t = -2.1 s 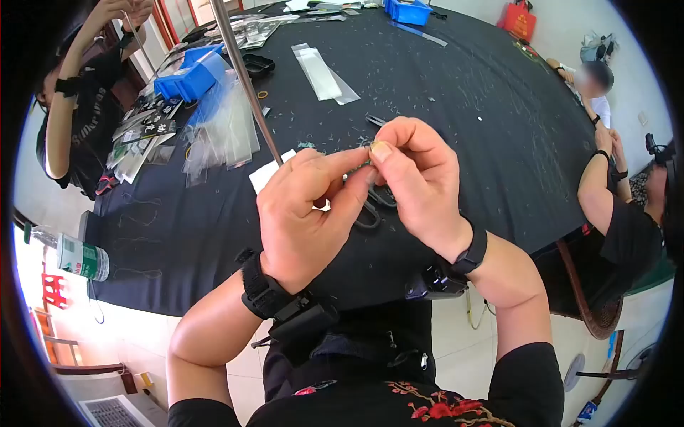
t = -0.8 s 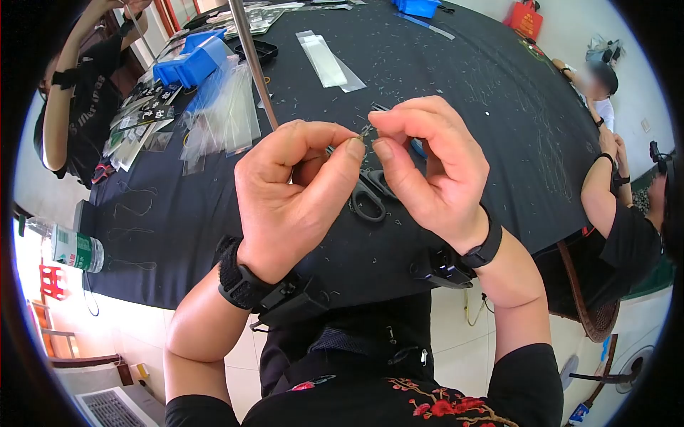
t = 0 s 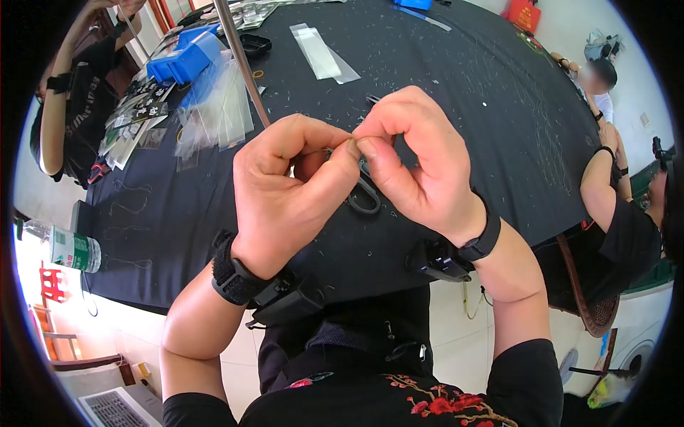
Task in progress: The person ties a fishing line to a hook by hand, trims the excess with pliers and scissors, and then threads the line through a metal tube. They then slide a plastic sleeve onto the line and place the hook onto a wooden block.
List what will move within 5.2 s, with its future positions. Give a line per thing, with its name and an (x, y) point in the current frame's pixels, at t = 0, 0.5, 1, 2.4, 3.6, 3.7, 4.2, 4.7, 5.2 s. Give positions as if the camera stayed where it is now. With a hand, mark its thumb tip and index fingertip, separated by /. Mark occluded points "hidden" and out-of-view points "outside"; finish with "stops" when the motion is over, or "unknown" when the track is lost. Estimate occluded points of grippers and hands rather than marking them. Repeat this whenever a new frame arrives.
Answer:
fishing hooks with tied line: (354, 138) (355, 130) (359, 123) (343, 134) (326, 116) (320, 113) (317, 111) (312, 106) (287, 93)
pliers with black and blue handles: (375, 101) (375, 101) (375, 101) (375, 101) (375, 101) (375, 101) (399, 113) (383, 87) (384, 114)
left hand: (348, 147)/(341, 150) (343, 143)/(340, 142) (336, 123)/(352, 129) (335, 141)/(330, 144) (313, 125)/(316, 114) (309, 121)/(307, 111) (301, 127)/(298, 121) (297, 123)/(290, 119) (273, 112)/(268, 107)
right hand: (369, 141)/(368, 131) (373, 128)/(365, 113) (373, 127)/(367, 120) (378, 142)/(373, 134) (365, 126)/(362, 111) (356, 141)/(362, 132) (415, 119)/(421, 109) (398, 92)/(396, 105) (365, 188)/(387, 154)

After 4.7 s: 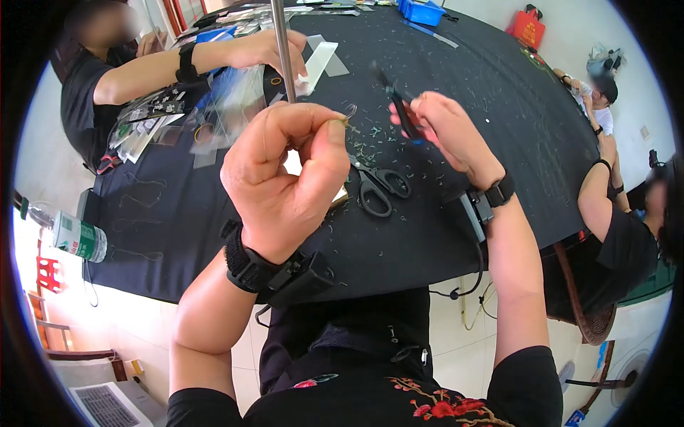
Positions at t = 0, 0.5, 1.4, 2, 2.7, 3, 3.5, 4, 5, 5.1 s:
fishing hooks with tied line: (348, 114) (330, 100) (338, 103) (366, 142) (249, 78) (300, 85) (345, 109) (348, 113) (325, 97) (344, 108)
pliers with black and blue handles: (398, 101) (404, 125) (377, 133) (394, 172) (399, 196) (390, 151) (373, 149) (377, 146) (380, 152) (379, 145)
left hand: (333, 128)/(329, 123) (317, 116)/(313, 111) (322, 124)/(319, 117) (329, 153)/(330, 139) (227, 96)/(228, 76) (284, 103)/(277, 98) (323, 125)/(320, 116) (323, 127)/(323, 116) (304, 115)/(300, 104) (318, 126)/(317, 114)
right hand: (411, 106)/(408, 118) (386, 188)/(407, 159) (379, 174)/(416, 168) (383, 187)/(422, 188) (372, 214)/(408, 200) (369, 210)/(397, 180) (367, 205)/(390, 178) (380, 182)/(411, 179) (368, 208)/(397, 181) (368, 208)/(396, 181)

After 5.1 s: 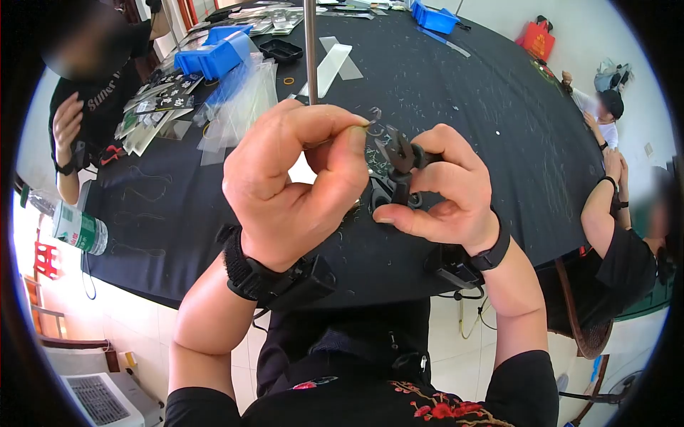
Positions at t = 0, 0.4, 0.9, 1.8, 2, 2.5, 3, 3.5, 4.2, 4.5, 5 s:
fishing hooks with tied line: (373, 118) (379, 123) (322, 85) hidden hidden (373, 118) (346, 100) (371, 117) (386, 135) (335, 94) (376, 120)
pliers with black and blue handles: (404, 159) (404, 155) (377, 288) (406, 157) (404, 155) (403, 151) (422, 202) (398, 158) (410, 167) (412, 202) (401, 156)
left hand: (345, 135)/(345, 123) (354, 137)/(358, 130) (314, 111)/(319, 97) unknown
right hand: (385, 220)/(415, 195) (393, 194)/(425, 187) (386, 256)/(415, 246) (392, 205)/(427, 190) (392, 205)/(424, 191) (397, 192)/(438, 193) (388, 243)/(432, 221) (388, 214)/(423, 194) (404, 197)/(442, 201) (387, 227)/(428, 218) (390, 208)/(422, 190)

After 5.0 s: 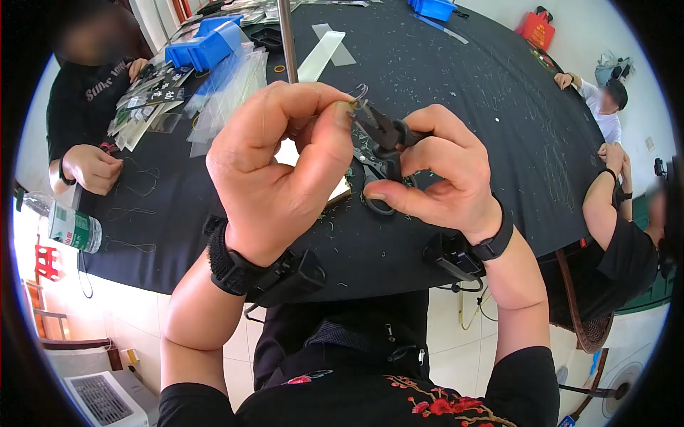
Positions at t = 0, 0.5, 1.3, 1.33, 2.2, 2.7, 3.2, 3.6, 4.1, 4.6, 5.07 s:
fishing hooks with tied line: (358, 97) (357, 98) (357, 94) (358, 95) (371, 110) (358, 97) (367, 105) (362, 98) (346, 89) (363, 100) (363, 99)
pliers with black and blue handles: (390, 138) (393, 135) (390, 142) (391, 141) (406, 151) (402, 147) (399, 140) (400, 135) (410, 182) (403, 140) (399, 135)
left hand: (334, 112)/(332, 101) (336, 116)/(333, 107) (335, 113)/(333, 101) (337, 114)/(335, 102) (341, 121)/(344, 109) (338, 112)/(334, 104) (347, 121)/(344, 111) (342, 118)/(340, 109) (325, 103)/(322, 93) (341, 118)/(338, 108) (341, 117)/(342, 108)
right hand: (379, 195)/(414, 175) (390, 174)/(429, 175) (382, 198)/(417, 178) (383, 197)/(418, 177) (401, 183)/(441, 187) (389, 199)/(428, 180) (388, 192)/(425, 175) (394, 174)/(433, 175) (384, 221)/(435, 203) (385, 195)/(427, 177) (388, 171)/(429, 175)

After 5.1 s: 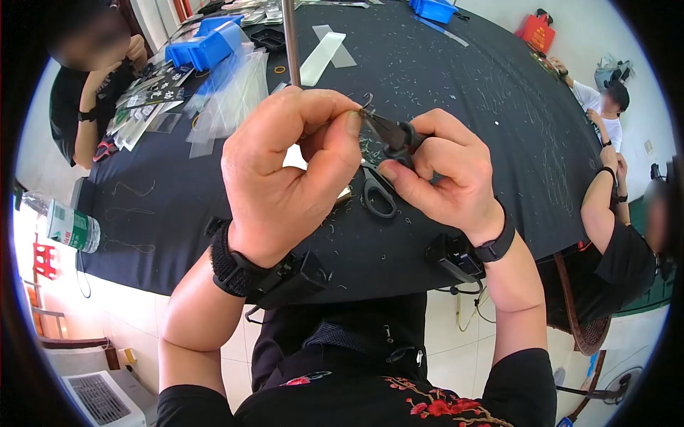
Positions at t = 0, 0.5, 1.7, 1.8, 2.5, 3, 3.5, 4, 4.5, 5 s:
fishing hooks with tied line: (366, 104) (353, 94) (380, 123) (388, 130) (368, 110) (372, 113) (379, 125) (365, 109) stops
pliers with black and blue handles: (400, 140) (424, 149) (411, 156) (418, 166) (409, 153) (402, 143) (415, 176) (405, 156) (402, 143) (403, 196)
left hand: (343, 122)/(344, 113) (331, 110)/(329, 99) (350, 133)/(352, 122) (353, 136)/(356, 124) (343, 129)/(343, 119) (347, 129)/(350, 120) (340, 132)/(343, 121) (342, 124)/(340, 115) (346, 129)/(347, 120) (342, 123)/(341, 116)
right hand: (389, 175)/(430, 180) (394, 194)/(441, 189) (406, 182)/(445, 188) (408, 184)/(449, 194) unknown

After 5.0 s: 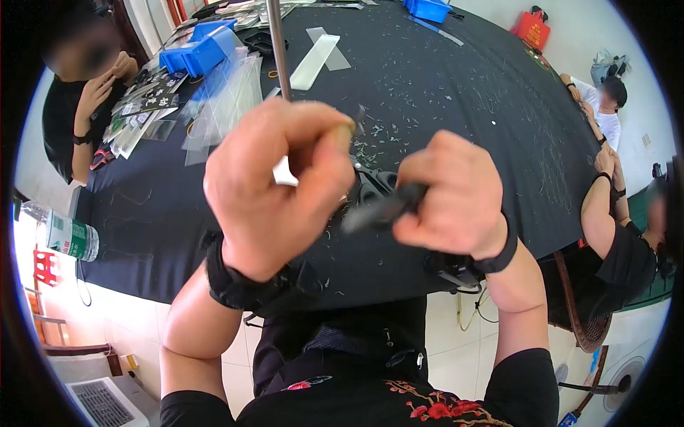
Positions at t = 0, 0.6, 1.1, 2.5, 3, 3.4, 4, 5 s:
pliers with black and blue handles: (398, 203) (394, 152) (396, 149) (399, 147) (379, 234) (400, 159) (396, 147) (399, 150)
right hand: (386, 211)/(435, 212) (383, 204)/(426, 186) (387, 188)/(428, 185) (386, 189)/(426, 183) (384, 234)/(429, 228) (385, 211)/(428, 190) (384, 192)/(428, 189) (388, 200)/(426, 185)

